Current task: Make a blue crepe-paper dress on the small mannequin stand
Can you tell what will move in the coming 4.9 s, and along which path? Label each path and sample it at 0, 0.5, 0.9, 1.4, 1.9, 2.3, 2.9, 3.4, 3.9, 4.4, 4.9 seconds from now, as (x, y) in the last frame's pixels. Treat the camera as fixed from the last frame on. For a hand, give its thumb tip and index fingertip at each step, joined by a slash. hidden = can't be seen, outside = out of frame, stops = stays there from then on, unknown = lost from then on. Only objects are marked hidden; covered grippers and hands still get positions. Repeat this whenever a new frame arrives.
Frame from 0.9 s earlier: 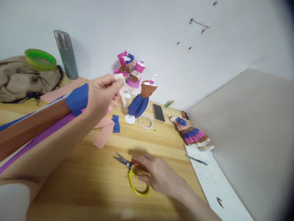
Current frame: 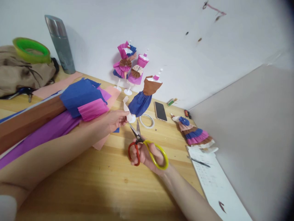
scissors with red and yellow handles: (141, 143) (141, 142) (141, 141) (142, 140) (141, 140) (142, 141) (144, 144) (144, 145) (142, 146) (136, 142) (135, 141)
pale pink crepe-paper strip: (126, 109) (127, 109) (128, 110) (128, 110) (128, 111) (129, 112) (130, 114) (130, 114) (128, 116) (126, 115) (125, 115)
left hand: (131, 113)/(130, 114) (134, 115)/(132, 116) (135, 116)/(134, 117) (135, 116)/(132, 117) (138, 117)/(135, 119) (138, 123)/(136, 122) (138, 125)/(137, 122) (141, 128)/(137, 124) (135, 129)/(134, 127) (132, 125)/(132, 123) (132, 125)/(130, 124)
right hand: (151, 144)/(135, 142) (145, 139)/(134, 142) (147, 137)/(135, 141) (147, 137)/(136, 140) (145, 138)/(135, 141) (146, 138)/(136, 141) (145, 140)/(137, 144) (147, 142)/(137, 146) (146, 143)/(134, 147) (142, 140)/(132, 144) (140, 139)/(131, 143)

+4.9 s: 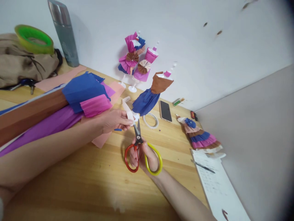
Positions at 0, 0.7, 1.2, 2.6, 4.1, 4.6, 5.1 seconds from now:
left hand: (136, 124)/(134, 123) (135, 125)/(131, 126) (135, 126)/(130, 127) (134, 125)/(132, 132) (136, 129)/(131, 134) (135, 130)/(131, 135) (133, 131)/(131, 136)
right hand: (144, 140)/(134, 143) (145, 143)/(134, 145) (145, 143)/(134, 146) (144, 144)/(134, 147) (146, 145)/(133, 149) stops

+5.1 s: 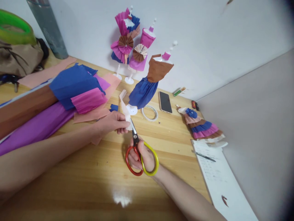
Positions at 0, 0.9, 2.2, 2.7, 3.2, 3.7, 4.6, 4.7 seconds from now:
left hand: (130, 126)/(127, 131) (132, 126)/(127, 132) (131, 117)/(125, 120) (129, 119)/(125, 121) (129, 119)/(126, 122) stops
right hand: (142, 140)/(132, 145) (144, 139)/(131, 144) (142, 141)/(131, 145) (133, 150)/(129, 145) (134, 148)/(129, 145) (135, 147)/(130, 145) stops

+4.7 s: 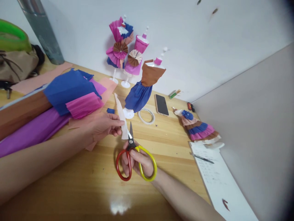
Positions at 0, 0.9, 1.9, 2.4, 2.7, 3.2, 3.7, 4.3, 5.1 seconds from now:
right hand: (132, 150)/(125, 148) (134, 147)/(123, 147) (133, 149)/(125, 152) (135, 148)/(126, 153) (138, 146)/(127, 152) (135, 148)/(127, 153) (134, 147)/(128, 154) (134, 145)/(128, 152) (134, 150)/(126, 153)

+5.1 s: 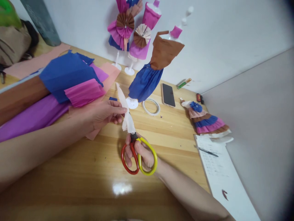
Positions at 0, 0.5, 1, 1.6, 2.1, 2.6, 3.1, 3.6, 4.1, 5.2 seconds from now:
scissors with red and yellow handles: (135, 139) (135, 141) (135, 141) (136, 140) (136, 139) (137, 139) (137, 139) (137, 139) (136, 140) (132, 146)
pale pink crepe-paper strip: (125, 109) (126, 109) (126, 109) (126, 110) (126, 110) (127, 111) (127, 112) (127, 111) (126, 109) (120, 101)
left hand: (130, 111)/(124, 115) (129, 113)/(125, 115) (129, 113)/(125, 114) (129, 115)/(124, 118) (130, 115)/(124, 118) (131, 116)/(126, 118) (130, 115)/(126, 118) (130, 115)/(125, 118) (130, 114)/(124, 116) (126, 105)/(119, 108)
right hand: (137, 142)/(128, 144) (136, 144)/(127, 145) (136, 146)/(128, 145) (139, 140)/(127, 143) (138, 140)/(127, 143) (138, 139)/(128, 143) (138, 140)/(130, 145) (137, 140)/(131, 145) (136, 141)/(128, 145) (128, 158)/(122, 151)

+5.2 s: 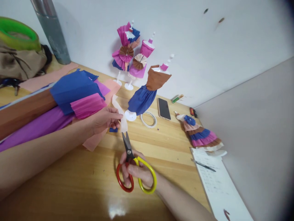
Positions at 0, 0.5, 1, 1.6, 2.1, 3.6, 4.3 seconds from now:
scissors with red and yellow handles: (131, 158) (137, 158) (141, 146) (141, 144) (126, 153) (118, 148) (118, 168)
pale pink crepe-paper strip: (121, 114) (121, 115) (123, 116) (122, 117) (126, 118) (124, 119) (129, 126)
right hand: (127, 169)/(121, 163) (125, 167)/(126, 153) (131, 152)/(133, 141) (131, 150)/(133, 142) (123, 157)/(123, 142) (134, 138)/(132, 141) outside/(95, 173)

